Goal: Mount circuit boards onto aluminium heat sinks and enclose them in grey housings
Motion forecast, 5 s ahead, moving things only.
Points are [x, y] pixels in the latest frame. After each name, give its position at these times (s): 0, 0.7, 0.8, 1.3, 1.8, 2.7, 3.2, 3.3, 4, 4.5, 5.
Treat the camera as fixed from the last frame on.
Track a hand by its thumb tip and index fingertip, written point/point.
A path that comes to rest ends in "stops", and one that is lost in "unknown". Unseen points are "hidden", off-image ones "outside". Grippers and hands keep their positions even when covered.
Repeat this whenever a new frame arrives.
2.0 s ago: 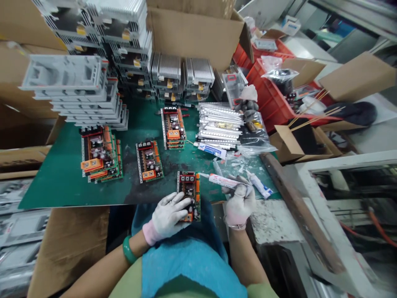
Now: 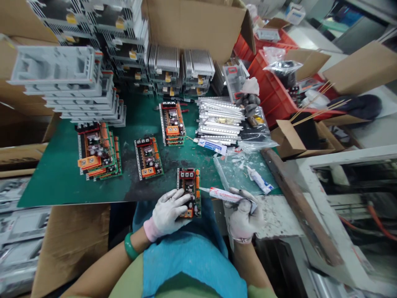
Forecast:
white and red glue tube: [225, 196] [224, 199] [224, 199] [225, 205] [228, 199] [232, 190] [199, 178] [190, 183] [192, 189] [197, 211] [191, 194]
orange and black circuit board: [189, 193] [189, 193] [189, 193] [189, 193] [187, 187] [170, 117] stops
orange and black circuit board: [148, 157] [148, 157] [148, 157] [148, 157] [148, 157] [144, 160] [178, 184] [178, 178] stops
left hand: [190, 217]/[188, 212] [192, 217]/[187, 212] [192, 218]/[187, 212] [191, 218]/[186, 211] [187, 210]/[186, 203] [157, 181]/[146, 164] [188, 198]/[186, 176] [186, 189]/[190, 172] [198, 193]/[200, 197] [198, 211]/[203, 199] [191, 200]/[191, 185]
right hand: [243, 199]/[238, 195] [242, 204]/[237, 199] [242, 204]/[238, 199] [243, 211]/[239, 204] unknown

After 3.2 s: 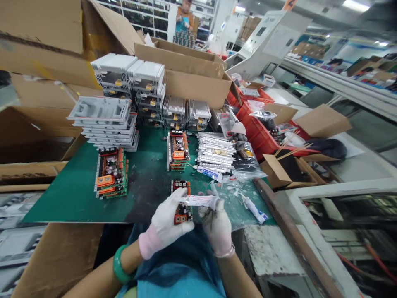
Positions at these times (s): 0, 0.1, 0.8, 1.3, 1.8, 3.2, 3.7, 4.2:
white and red glue tube: [200, 201] [191, 204] [192, 210] [197, 232] [192, 215] [191, 194] [206, 205] [182, 219]
orange and black circuit board: [181, 204] [183, 197] [183, 197] [183, 197] [183, 197] [181, 217] [181, 217] [180, 213]
left hand: [189, 220]/[188, 197] [188, 209]/[192, 194] [198, 214]/[200, 220] [197, 231]/[202, 220] [192, 221]/[192, 206] [187, 245]/[183, 218] [188, 243]/[183, 217] [186, 241]/[183, 217]
right hand: [219, 197]/[203, 190] [209, 199]/[196, 195] [200, 209]/[190, 208] [202, 210]/[197, 206] [204, 215]/[196, 210] [197, 191]/[196, 187] [212, 207]/[211, 203] [177, 236]/[172, 235]

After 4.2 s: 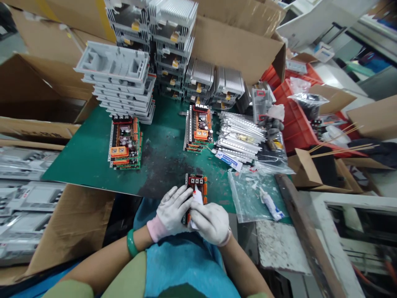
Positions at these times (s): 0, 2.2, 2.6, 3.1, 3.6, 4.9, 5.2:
white and red glue tube: [197, 204] [213, 247] [191, 244] [220, 247] [242, 191] [238, 194] [238, 199]
left hand: [197, 223]/[195, 199] [200, 228]/[197, 198] [196, 219]/[198, 198] [200, 227]/[197, 199] [197, 225]/[192, 217] stops
right hand: [191, 219]/[186, 217] [213, 271]/[209, 262] [183, 270]/[183, 261] [221, 267]/[219, 264] [259, 195]/[253, 188] [251, 196]/[247, 193] [251, 199]/[247, 196]

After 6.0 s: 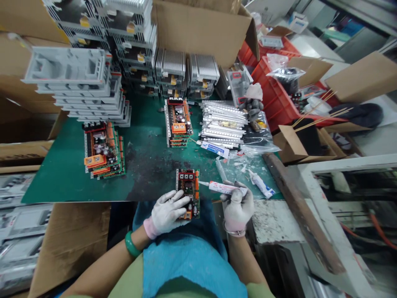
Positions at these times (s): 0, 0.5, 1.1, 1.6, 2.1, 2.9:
white and red glue tube: [225, 189] [224, 195] [224, 198] [225, 201] [218, 211] [232, 189]
orange and black circuit board: [187, 195] [187, 194] [187, 194] [188, 194] [187, 194] [172, 112]
left hand: [190, 219]/[185, 212] [191, 219]/[185, 212] [191, 219]/[185, 212] [191, 219]/[185, 213] [192, 220]/[187, 212] [174, 130]/[172, 112]
right hand: [236, 188]/[234, 185] [236, 195]/[235, 191] [237, 197]/[236, 194] [236, 201]/[236, 198] [223, 221]/[226, 216] [237, 198]/[235, 198]

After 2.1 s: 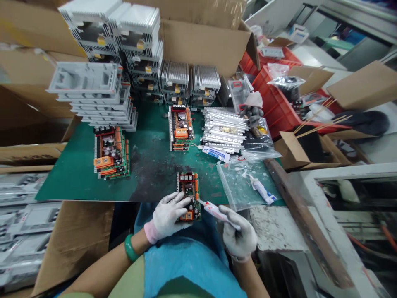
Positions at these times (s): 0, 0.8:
white and red glue tube: [218, 214] [232, 193]
orange and black circuit board: [189, 197] [176, 118]
left hand: [192, 223]/[188, 214] [177, 134]/[175, 118]
right hand: [223, 224]/[225, 220] [237, 202]/[235, 202]

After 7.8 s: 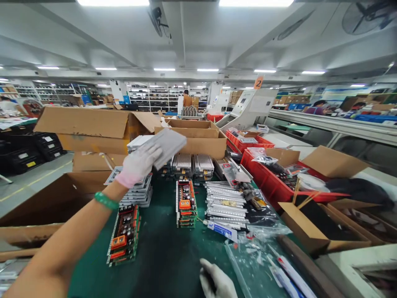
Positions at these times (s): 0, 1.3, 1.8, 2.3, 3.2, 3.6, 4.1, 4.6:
aluminium heat sink with amber tape: [164, 147] [191, 272] [191, 268] stops
blue and white paste tube: [223, 231] hidden [225, 198] [225, 182] [225, 187] stops
left hand: [152, 159]/[162, 152] outside [190, 296]/[194, 291] stops
right hand: [202, 273]/[197, 263] [201, 237]/[200, 231] [225, 202]/[222, 194] [228, 186]/[223, 183] [225, 229]/[224, 227] [228, 226]/[225, 221] stops

